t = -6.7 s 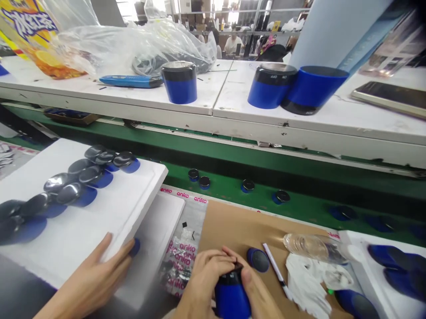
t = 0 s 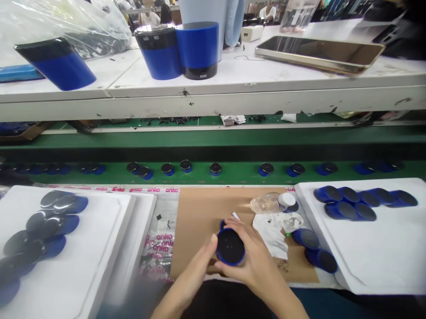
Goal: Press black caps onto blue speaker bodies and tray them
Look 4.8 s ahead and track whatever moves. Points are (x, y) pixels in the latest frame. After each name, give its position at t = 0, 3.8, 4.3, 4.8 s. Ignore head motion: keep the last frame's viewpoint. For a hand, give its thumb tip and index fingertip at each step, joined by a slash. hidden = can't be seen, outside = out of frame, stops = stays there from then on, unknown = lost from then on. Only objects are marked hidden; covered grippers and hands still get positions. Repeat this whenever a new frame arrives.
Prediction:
blue speaker with black cap: (230, 246) (209, 274) (208, 278) (220, 282)
left hand: (216, 237)/(223, 232) (187, 243)/(210, 231) (188, 243)/(211, 232) (193, 248)/(216, 232)

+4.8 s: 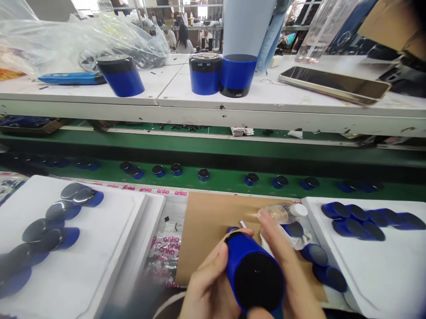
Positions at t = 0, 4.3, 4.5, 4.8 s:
blue speaker with black cap: (253, 273) (211, 259) (218, 272) (203, 275)
left hand: (228, 240)/(246, 229) (205, 266)/(212, 227) (213, 274)/(211, 231) (198, 261)/(207, 229)

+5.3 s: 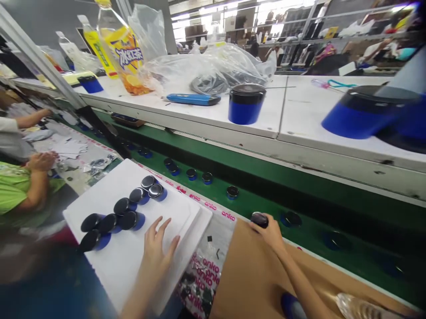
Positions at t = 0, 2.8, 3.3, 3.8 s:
left hand: (173, 233)/(170, 221) outside unknown

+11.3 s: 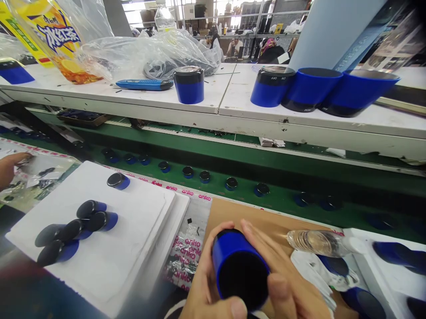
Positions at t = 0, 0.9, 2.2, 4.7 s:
blue speaker with black cap: (240, 268) (213, 244) (205, 240) hidden
blue speaker with black cap: (118, 181) (118, 181) (118, 181) (209, 279)
left hand: (243, 301)/(232, 224) (215, 245)/(210, 231) (123, 198)/(109, 189) (192, 298)/(211, 243)
right hand: (255, 284)/(249, 226) (211, 253)/(207, 229) (232, 196)/(234, 196) unknown

